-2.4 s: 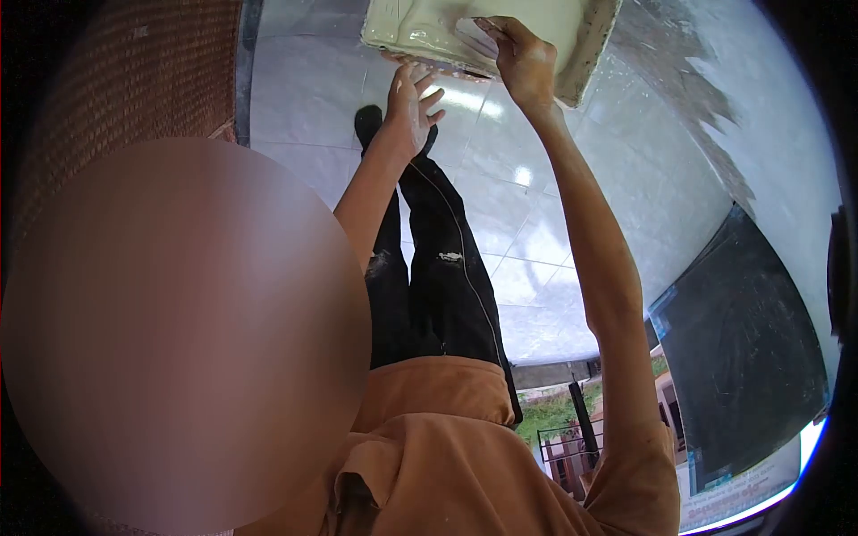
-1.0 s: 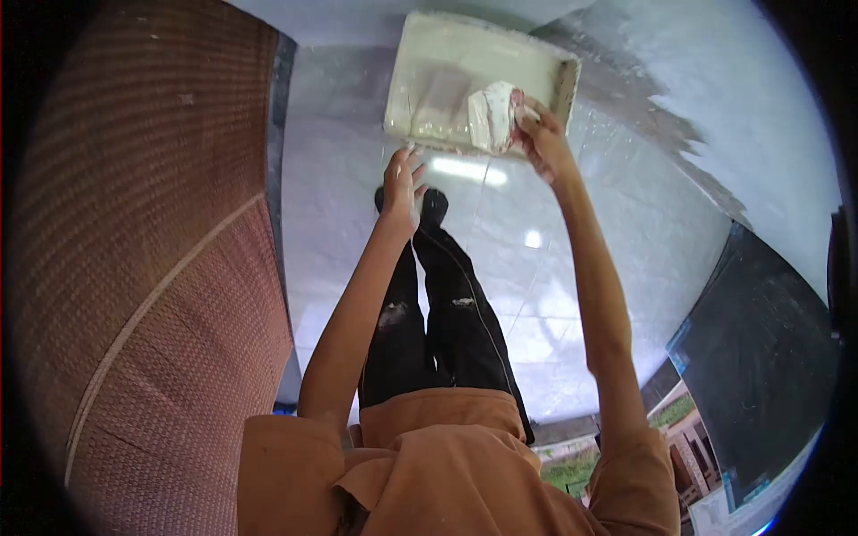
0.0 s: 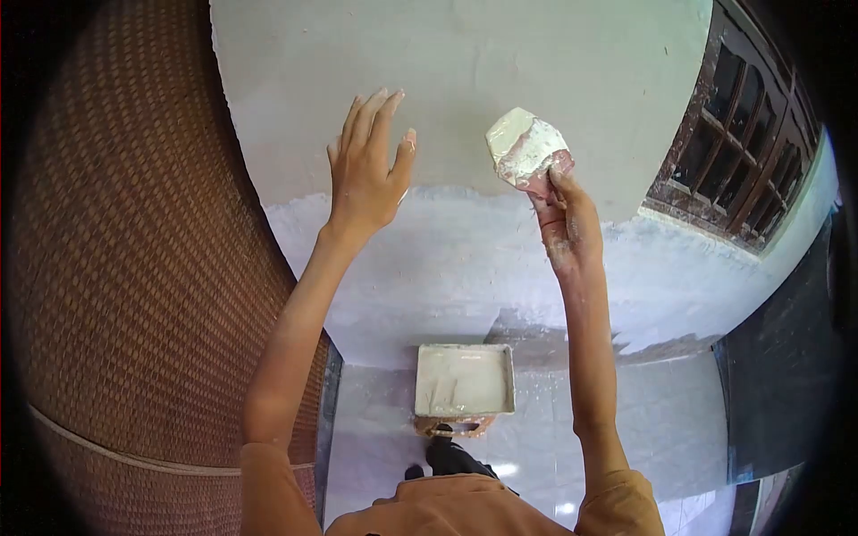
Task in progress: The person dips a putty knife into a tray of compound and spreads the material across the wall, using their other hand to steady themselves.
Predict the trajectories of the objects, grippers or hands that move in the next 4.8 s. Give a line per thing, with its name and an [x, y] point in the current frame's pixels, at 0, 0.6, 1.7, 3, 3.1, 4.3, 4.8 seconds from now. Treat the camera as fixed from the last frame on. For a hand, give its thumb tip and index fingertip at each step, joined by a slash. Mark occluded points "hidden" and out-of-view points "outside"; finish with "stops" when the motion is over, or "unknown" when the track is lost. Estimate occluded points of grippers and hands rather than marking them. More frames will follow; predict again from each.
pink plastic putty scraper: [530, 153] [508, 62] [428, 41] outside outside [517, 8] [525, 14]
left hand: [409, 138]/[399, 97] [399, 70]/[389, 36] [378, 28]/outside [389, 19]/outside stops
right hand: [558, 166]/[543, 157] [529, 72]/[520, 63] [439, 74]/[412, 52] outside outside [543, 5]/outside [544, 16]/[556, 8]

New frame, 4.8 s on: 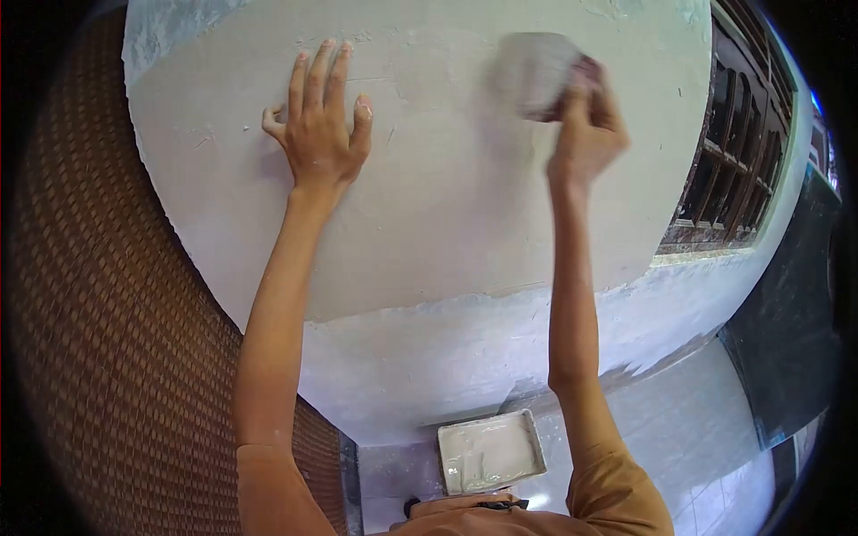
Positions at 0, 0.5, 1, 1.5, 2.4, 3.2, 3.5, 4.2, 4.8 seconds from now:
pink plastic putty scraper: [546, 76] [446, 45] [531, 42] [551, 58] [446, 57] [471, 64] [574, 80] [484, 81] [568, 68]
right hand: [575, 80]/[582, 65] [497, 36]/[509, 18] [559, 44]/[564, 31] [585, 58]/[590, 43] [481, 44]/[493, 27] [512, 57]/[525, 39] [607, 82]/[616, 73] [528, 76]/[535, 59] [600, 73]/[607, 61]

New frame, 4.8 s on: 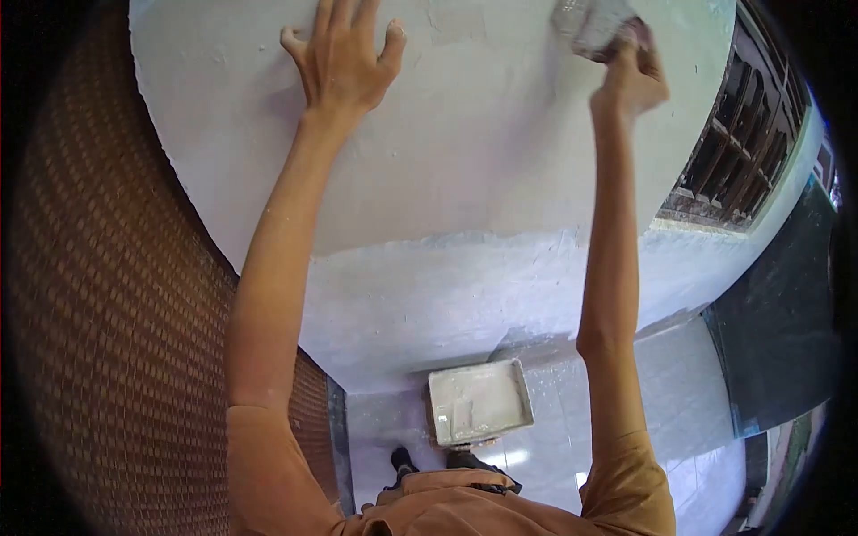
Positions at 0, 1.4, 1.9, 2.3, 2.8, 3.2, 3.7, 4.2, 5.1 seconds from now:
pink plastic putty scraper: [595, 24] [472, 430] [461, 434] [468, 424] [484, 366] [521, 256] [513, 101] [414, 1] [391, 46]
left hand: [391, 29]/outside [451, 448]/[455, 450] [444, 447]/[449, 449] [438, 452]/[440, 456] [428, 386]/[419, 379] [411, 279]/[389, 242] [367, 106]/[343, 58] [342, 41]/outside [320, 37]/outside
right hand: [627, 34]/[633, 25] [477, 424]/[472, 421] [468, 430]/[461, 428] [470, 413]/[465, 409] [499, 371]/[495, 358] [551, 273]/[536, 251] [544, 117]/[523, 104] [432, 43]/[418, 4] [399, 93]/[370, 69]

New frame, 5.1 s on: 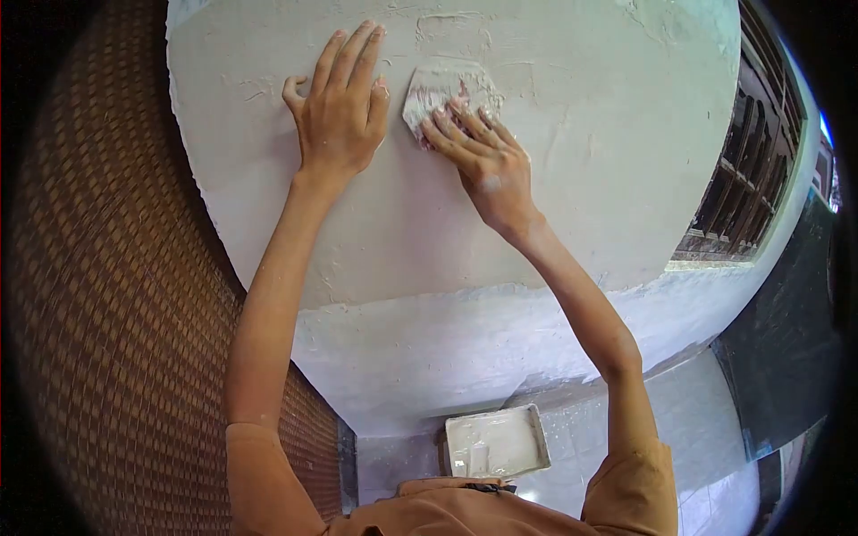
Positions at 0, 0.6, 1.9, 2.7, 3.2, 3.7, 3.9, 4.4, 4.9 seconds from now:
pink plastic putty scraper: [449, 100] [517, 26] [478, 40] [501, 54] [576, 75] [473, 20] [528, 16] [478, 28] [525, 45]
left hand: [378, 83]/[380, 33] [377, 70]/[369, 20] stops
right hand: [454, 149]/[428, 122] [552, 19]/[556, 5] [523, 30]/[532, 17] [544, 51]/[552, 37] [605, 74]/[606, 61] [525, 10]/outside outside [523, 19]/[526, 6] [563, 41]/[566, 28]

